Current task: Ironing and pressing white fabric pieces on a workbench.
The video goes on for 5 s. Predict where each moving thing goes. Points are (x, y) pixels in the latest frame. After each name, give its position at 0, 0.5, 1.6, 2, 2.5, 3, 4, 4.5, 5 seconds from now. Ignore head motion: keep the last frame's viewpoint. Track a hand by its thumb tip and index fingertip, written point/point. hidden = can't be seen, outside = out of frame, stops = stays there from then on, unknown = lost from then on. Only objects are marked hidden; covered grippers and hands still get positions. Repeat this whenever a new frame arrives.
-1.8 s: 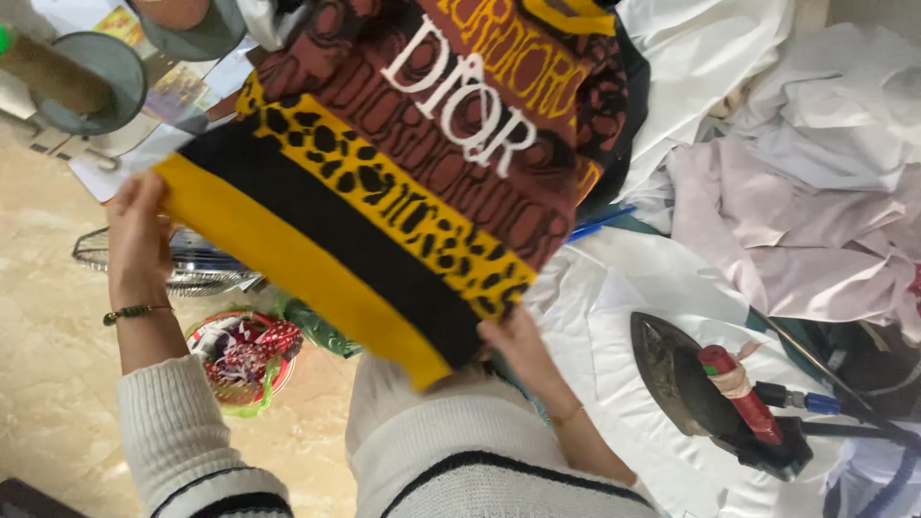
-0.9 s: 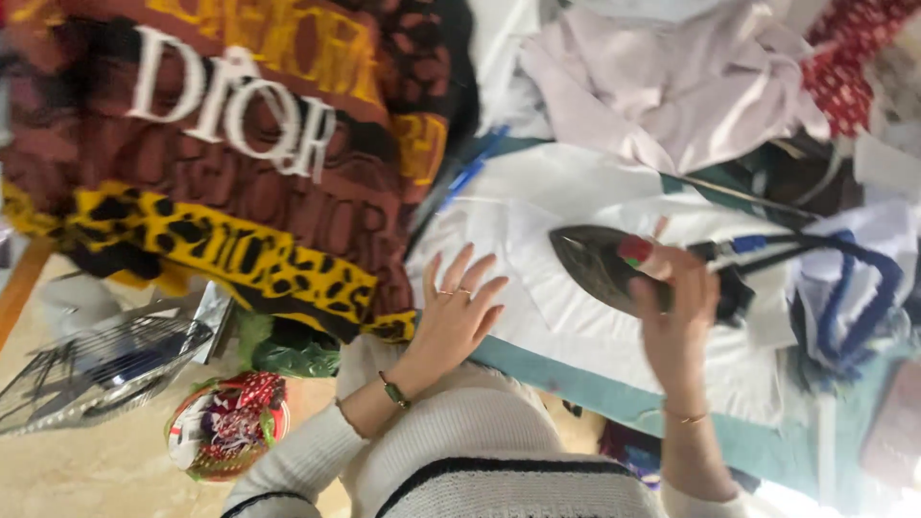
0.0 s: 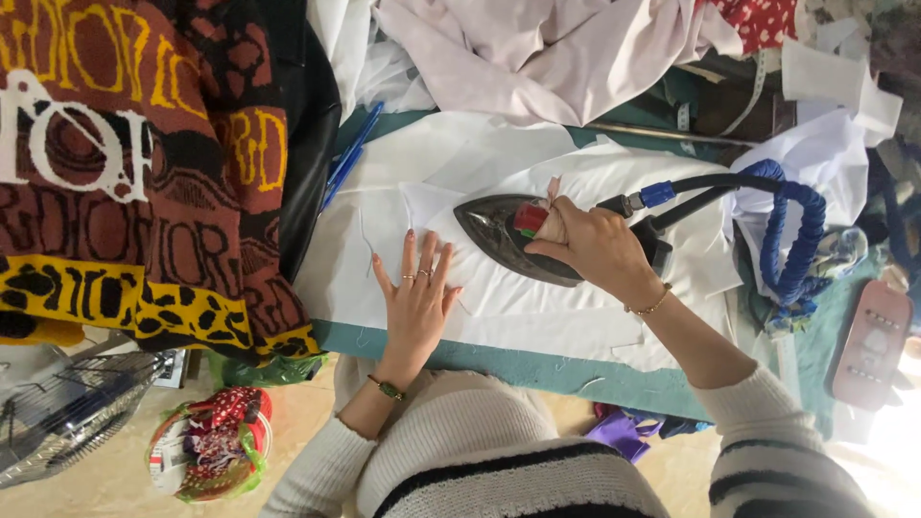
steam iron with red handle: (547, 237) (580, 325) (582, 252) (583, 251) (584, 250) (581, 253) (591, 261) stops
left hand: (458, 287)/(448, 247) (463, 289)/(453, 248) (443, 247)/(430, 210) (384, 169)/(372, 174) (365, 140)/(369, 145) (473, 303)/(467, 258) (455, 309)/(436, 283) stops
right hand: (529, 252)/(563, 221) (567, 358)/(584, 297) (568, 268)/(597, 228) (570, 265)/(599, 231) (571, 263)/(601, 232) (567, 263)/(597, 230) (567, 263)/(603, 224) (566, 265)/(602, 229) (566, 263)/(600, 235)

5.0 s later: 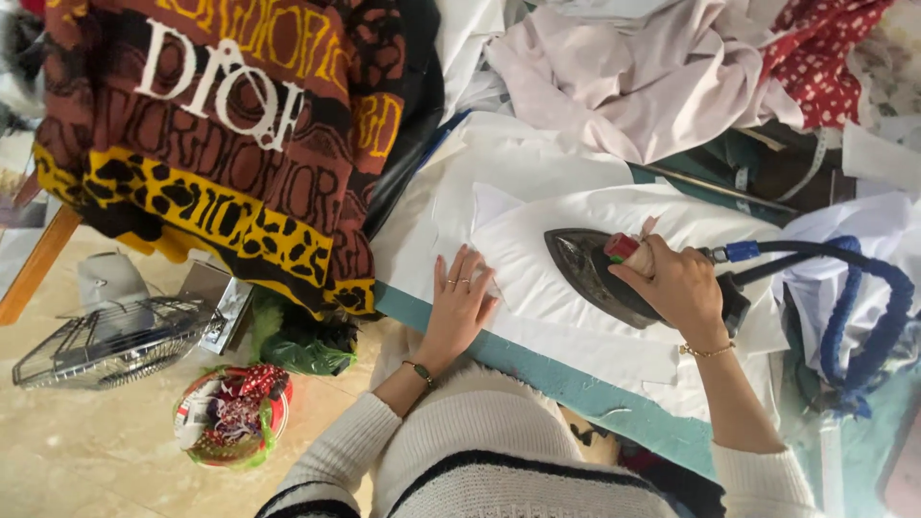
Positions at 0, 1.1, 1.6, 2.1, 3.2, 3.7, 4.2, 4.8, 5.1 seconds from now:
steam iron with red handle: (633, 279) (629, 275) (627, 274) (630, 269) (630, 267) stops
left hand: (496, 296)/(493, 269) (515, 270)/(514, 242) (513, 271)/(513, 243) (515, 266)/(513, 235) (480, 214)/(471, 190) (466, 201)/(473, 181) (485, 209)/(484, 198) (474, 191)/(466, 186) (472, 199)/(464, 189)

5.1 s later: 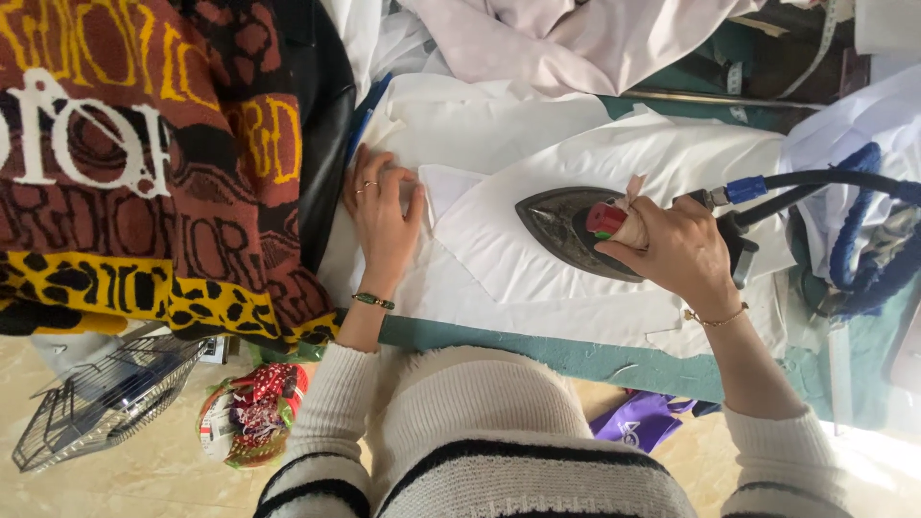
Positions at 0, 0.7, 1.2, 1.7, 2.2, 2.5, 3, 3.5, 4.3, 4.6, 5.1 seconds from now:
steam iron with red handle: (616, 233) (623, 231) (644, 259) (718, 387) (720, 412) (734, 439) (737, 445) (750, 450) (726, 420) (703, 399) (682, 385)
white pressing cloth: (602, 206) (602, 206) (602, 206) (635, 214) (686, 256) (725, 235) (806, 234) (743, 216) (676, 198) (640, 198) (596, 175)
left hand: (419, 189)/(407, 182) (424, 187)/(412, 179) (422, 184)/(413, 177) (496, 177)/(495, 186) (741, 337)/(760, 351) (867, 383)/(860, 376) outside outside (656, 94)/(646, 91) (563, 101)/(561, 109) (498, 105)/(493, 84)
right hand: (604, 245)/(637, 214) (605, 242)/(634, 209) (612, 269)/(634, 244) (696, 394)/(709, 377) (697, 420)/(712, 408) (720, 439)/(726, 418) (731, 453)/(744, 442) (729, 456)/(743, 440) (724, 425)/(743, 435) (700, 410)/(709, 385) (698, 379)/(697, 355)

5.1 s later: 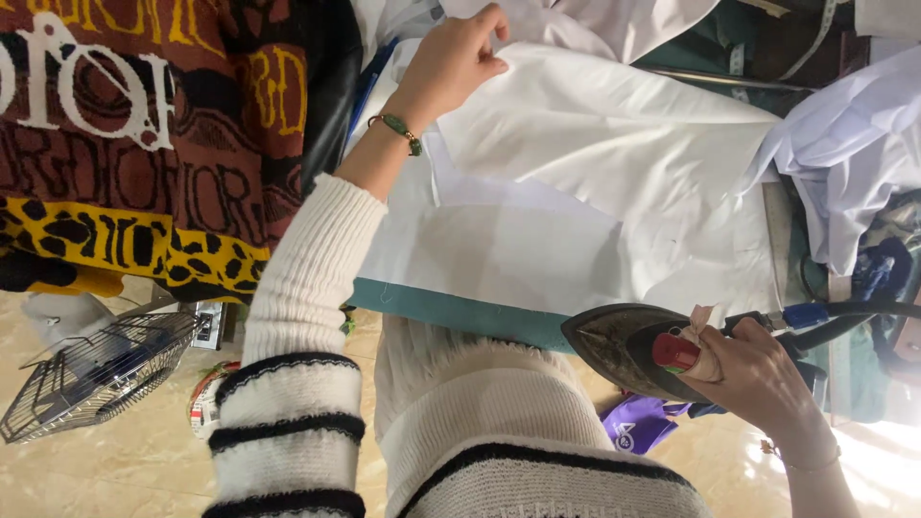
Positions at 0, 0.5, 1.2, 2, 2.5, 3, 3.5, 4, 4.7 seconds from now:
steam iron with red handle: (679, 355) (672, 352) (679, 356) (550, 184) (501, 152) (502, 154) (497, 160) (488, 159) (486, 159)
white pressing cloth: (597, 144) (599, 152) (579, 175) stops
left hand: (502, 67)/(497, 44) (476, 158)/(483, 135) (477, 225)/(488, 222) (452, 215)/(434, 175) (446, 206)/(425, 179) (425, 199)/(417, 199) (428, 206)/(424, 210) (494, 277)/(501, 273) (552, 289)/(535, 244)
right hand: (695, 349)/(694, 324) (670, 365)/(684, 316) (675, 369)/(693, 347) (528, 189)/(545, 104) (486, 149)/(485, 95) (488, 155)/(488, 107) (480, 145)/(494, 114) (469, 146)/(485, 102) (470, 152)/(486, 100)

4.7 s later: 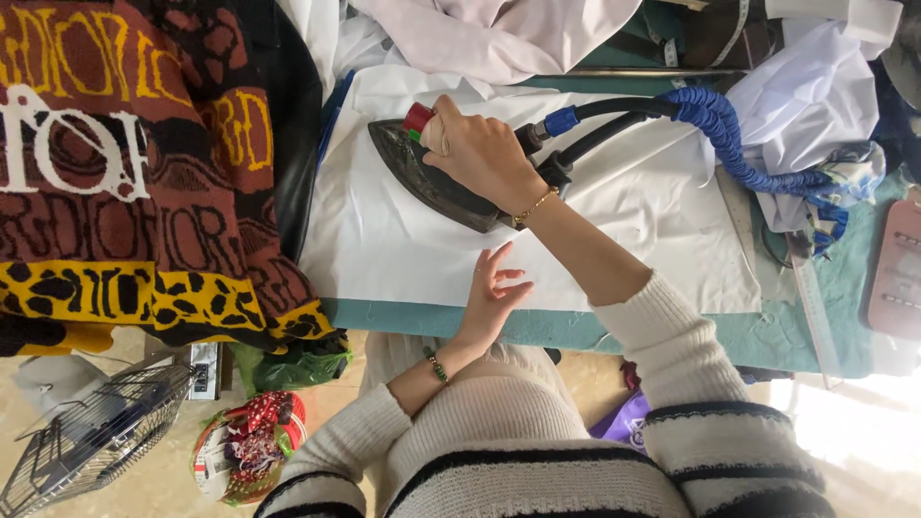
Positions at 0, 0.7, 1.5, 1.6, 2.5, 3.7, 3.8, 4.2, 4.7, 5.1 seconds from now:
steam iron with red handle: (449, 170) (453, 169) (446, 199) (443, 198) (444, 188) (544, 163) (549, 163) (569, 163) (579, 157) (572, 164)
white pressing cloth: (532, 180) (532, 180) (532, 180) (532, 180) (532, 180) (532, 180) (532, 180) (539, 180) (558, 192) (542, 209)
left hand: (530, 285)/(509, 245) (525, 284)/(530, 272) (549, 302)/(547, 307) (550, 314)/(540, 317) (370, 246)/(361, 242) (363, 186)/(362, 184) (361, 170)/(350, 160) (376, 149)/(367, 151) (493, 181)/(492, 166) (468, 270)/(471, 246)
right hand: (432, 165)/(440, 115) (432, 165)/(442, 118) (424, 195)/(441, 155) (417, 197)/(440, 154) (403, 181)/(436, 136) (523, 168)/(518, 121) (533, 170)/(526, 120) (551, 167)/(550, 117) (530, 161)/(558, 108) (472, 245)/(450, 241)

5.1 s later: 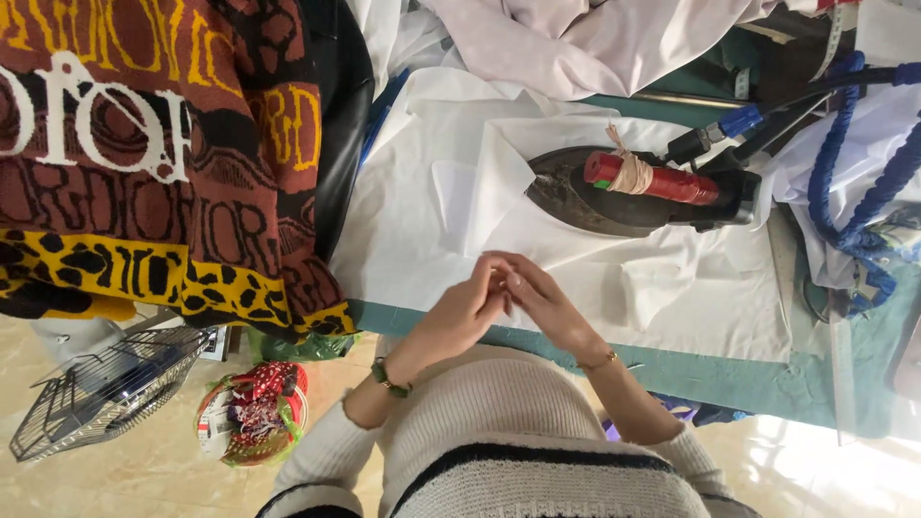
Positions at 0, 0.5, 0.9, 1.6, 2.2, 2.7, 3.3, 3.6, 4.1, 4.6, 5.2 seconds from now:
small thin white strip: hidden (522, 286) (550, 314) (440, 241) (442, 206) (443, 196) stops
left hand: (503, 296)/(511, 272) (515, 292)/(529, 276) (547, 326)/(571, 304) (428, 233)/(432, 231) (431, 207)/(442, 201) (436, 177)/(447, 161) (429, 162)/(444, 148) (430, 164)/(445, 149) (436, 164)/(441, 146) (435, 171)/(433, 144) (432, 142)/(434, 142)
right hand: (511, 270)/(485, 258) (557, 289)/(546, 269) (584, 303)/(555, 277) (441, 272)/(445, 271) (443, 227)/(457, 213) (448, 217)/(453, 219) (451, 236)/(457, 233) (453, 231)/(456, 234) (455, 232)/(452, 243) stops

